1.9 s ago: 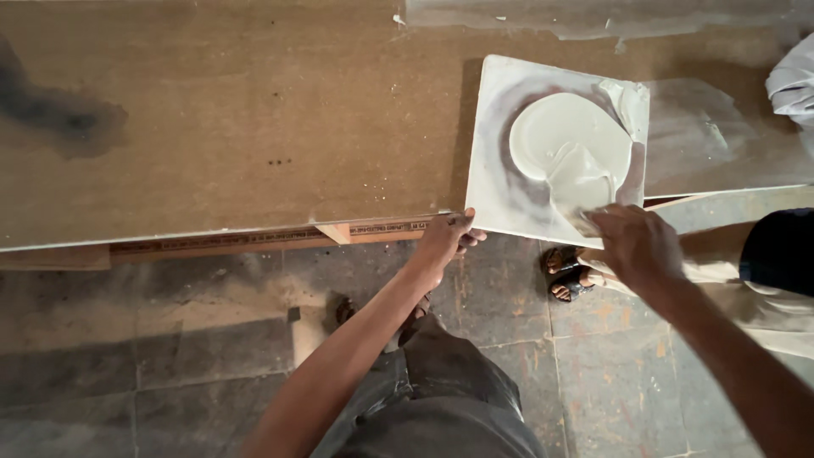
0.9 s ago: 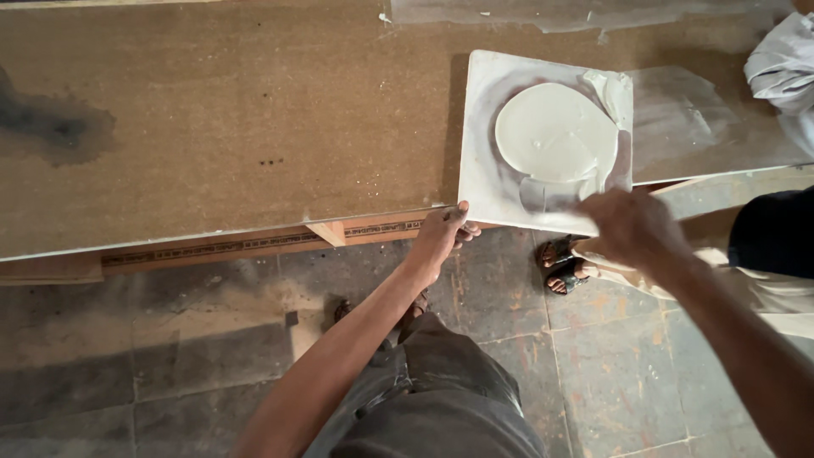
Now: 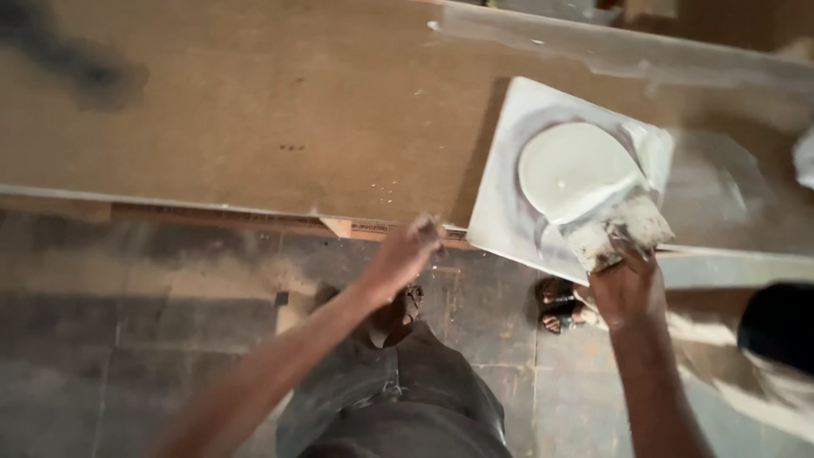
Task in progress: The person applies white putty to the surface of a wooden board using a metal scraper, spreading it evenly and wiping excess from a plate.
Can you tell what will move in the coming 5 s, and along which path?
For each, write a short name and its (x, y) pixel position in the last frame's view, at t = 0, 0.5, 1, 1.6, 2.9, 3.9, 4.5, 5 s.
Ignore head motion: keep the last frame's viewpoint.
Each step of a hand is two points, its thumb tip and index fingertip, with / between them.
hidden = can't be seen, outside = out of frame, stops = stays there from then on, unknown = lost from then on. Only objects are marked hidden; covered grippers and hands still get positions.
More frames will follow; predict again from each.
metal putty scraper: (617, 232) (608, 236) (696, 307) (624, 154) (478, 6) (433, 19) outside outside
left hand: (442, 232)/(443, 248) (263, 112)/(274, 121) (253, 42)/(260, 53) outside outside outside outside outside
right hand: (615, 241)/(613, 215) (614, 240)/(610, 215) (665, 309)/(662, 312) (613, 166)/(627, 141) (477, 18)/(486, 21) (432, 14)/(437, 8) (321, 21)/(327, 21) (338, 1)/outside

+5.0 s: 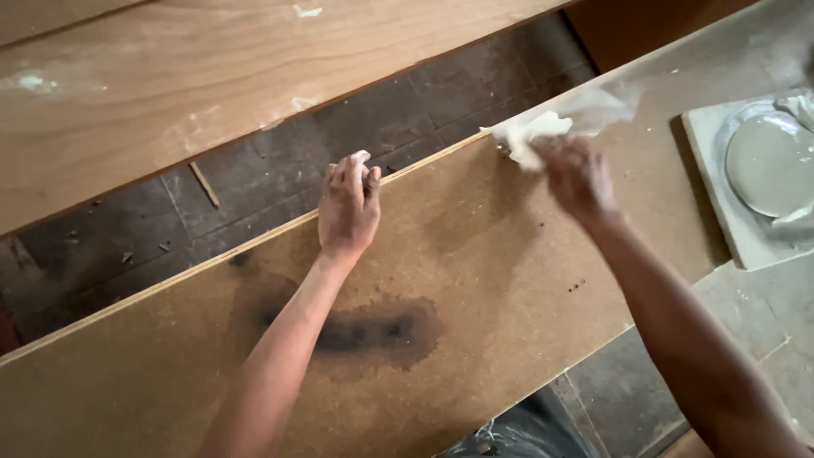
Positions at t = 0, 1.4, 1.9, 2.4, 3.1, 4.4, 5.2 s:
metal putty scraper: (524, 145) (517, 122) (584, 86) (457, 154) (500, 187) (527, 160) (487, 124)
left hand: (376, 169)/(365, 156) (383, 177)/(370, 169) (378, 171)/(371, 164) (374, 169)/(362, 158) (333, 161)/(318, 144) (331, 162)/(316, 150) (336, 168)/(319, 147)
right hand: (554, 152)/(527, 136) (517, 149)/(532, 137) (595, 130)/(599, 118) (475, 162)/(471, 149) (531, 196)/(511, 173) (550, 151)/(553, 151) (506, 141)/(493, 119)

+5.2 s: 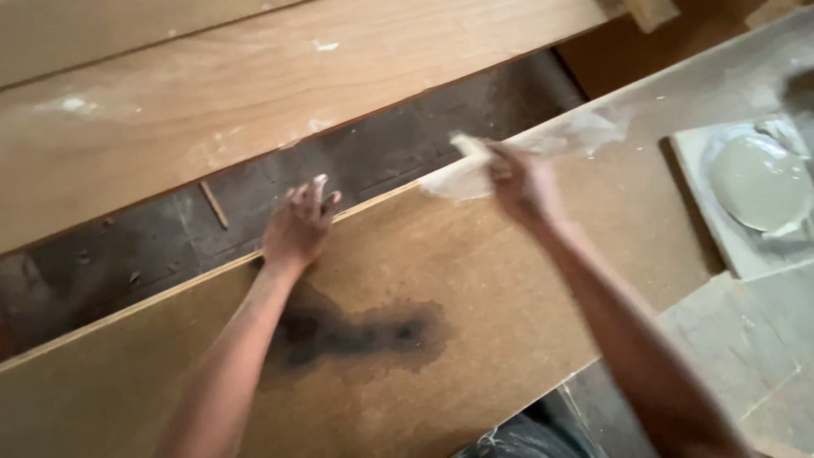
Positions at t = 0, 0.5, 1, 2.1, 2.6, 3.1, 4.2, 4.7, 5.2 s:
metal putty scraper: (473, 150) (489, 196) (386, 194) (480, 169) (450, 166) (484, 178) (537, 196) (567, 240) (563, 298)
left hand: (335, 196)/(318, 177) (331, 198)/(316, 181) (332, 199)/(317, 183) (340, 199)/(320, 181) (333, 194)/(314, 183) (333, 195)/(313, 183) (441, 233)/(439, 213) (426, 235)/(417, 218) (450, 241)/(436, 228)
right hand: (492, 166)/(479, 145) (501, 208)/(490, 188) (411, 200)/(411, 199) (489, 185)/(488, 177) (471, 182)/(450, 157) (516, 189)/(503, 170) (564, 197)/(535, 189) (590, 238)/(568, 239) (594, 288)/(568, 289)

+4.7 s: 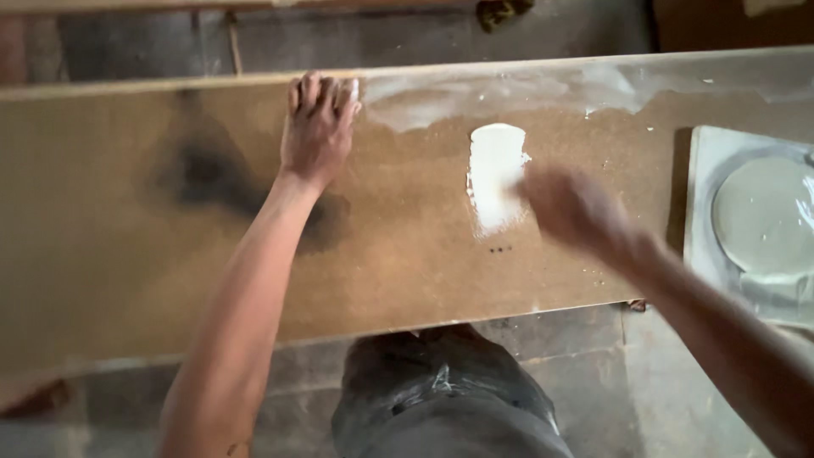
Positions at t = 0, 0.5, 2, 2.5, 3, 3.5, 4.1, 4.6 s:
metal putty scraper: (515, 191) (480, 247) (469, 198) (504, 197) (528, 258) (466, 272) (495, 294) (580, 286)
left hand: (357, 106)/(351, 80) (372, 117)/(362, 96) (373, 118)/(357, 83) (377, 116)/(362, 82) (377, 106)/(363, 75) (376, 105)/(360, 74) (378, 101)/(362, 69) (385, 105)/(369, 74)
right hand: (539, 196)/(518, 191) (515, 248)/(492, 242) (509, 204)/(494, 195) (544, 202)/(507, 191) (562, 265)/(526, 249) (495, 279)/(468, 263) (520, 301)/(490, 275) (564, 294)/(569, 276)

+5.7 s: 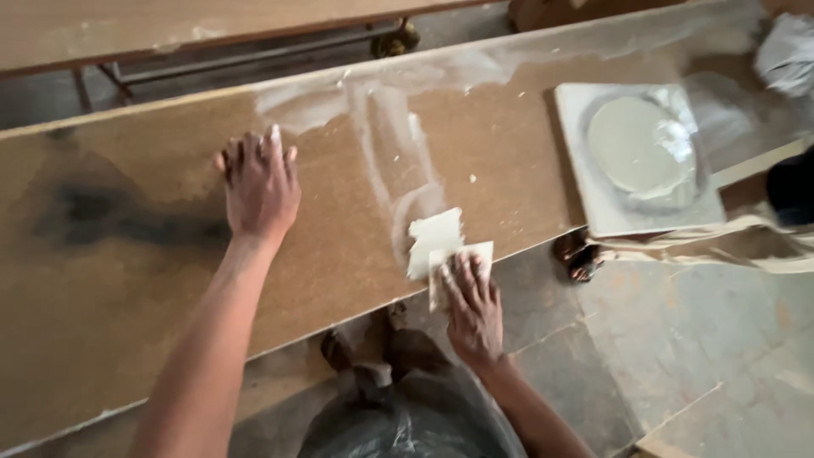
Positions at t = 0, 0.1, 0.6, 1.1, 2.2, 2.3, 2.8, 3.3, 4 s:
metal putty scraper: (458, 274) (457, 284) (535, 203) (568, 29) (441, 74) (501, 61) (396, 131) (499, 253) (419, 278)
left hand: (290, 152)/(272, 130) (289, 159)/(271, 133) (284, 157)/(264, 134) (289, 151)/(269, 124) (269, 145)/(231, 119) (269, 142)/(234, 116) (273, 141)/(238, 114) (276, 142)/(245, 115) (276, 143)/(249, 114)
right hand: (453, 307)/(447, 270) (458, 313)/(447, 275) (542, 237)/(539, 208) (568, 40)/(577, 27) (444, 92)/(437, 71) (513, 70)/(509, 53) (432, 123)/(416, 115) (522, 247)/(496, 248) (447, 291)/(424, 267)

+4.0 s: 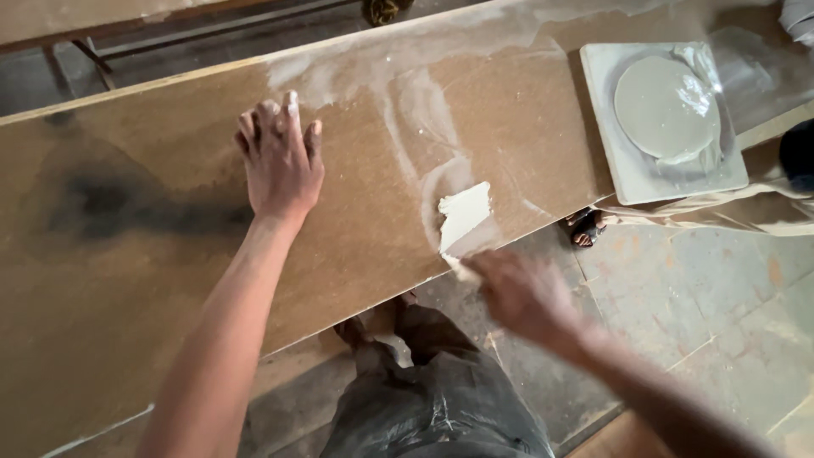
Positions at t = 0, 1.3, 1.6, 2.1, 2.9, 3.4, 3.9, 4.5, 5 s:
metal putty scraper: (460, 267) (454, 214) (473, 234) (451, 251) (470, 266) (497, 207) (449, 267) (709, 104) (686, 119)
left hand: (315, 124)/(287, 91) (315, 120)/(288, 85) (322, 122)/(296, 88) (317, 118)/(289, 82) (322, 118)/(295, 82) (322, 117)/(299, 87) (298, 129)/(282, 103) (659, 242)/(645, 252) (603, 232)/(603, 241)
right hand: (489, 280)/(465, 256) (472, 224)/(440, 210) (493, 233)/(457, 230) (465, 253)/(442, 249) (483, 301)/(466, 253) (510, 220)/(496, 203) (473, 285)/(449, 260) (715, 102)/(717, 91) (702, 139)/(691, 124)

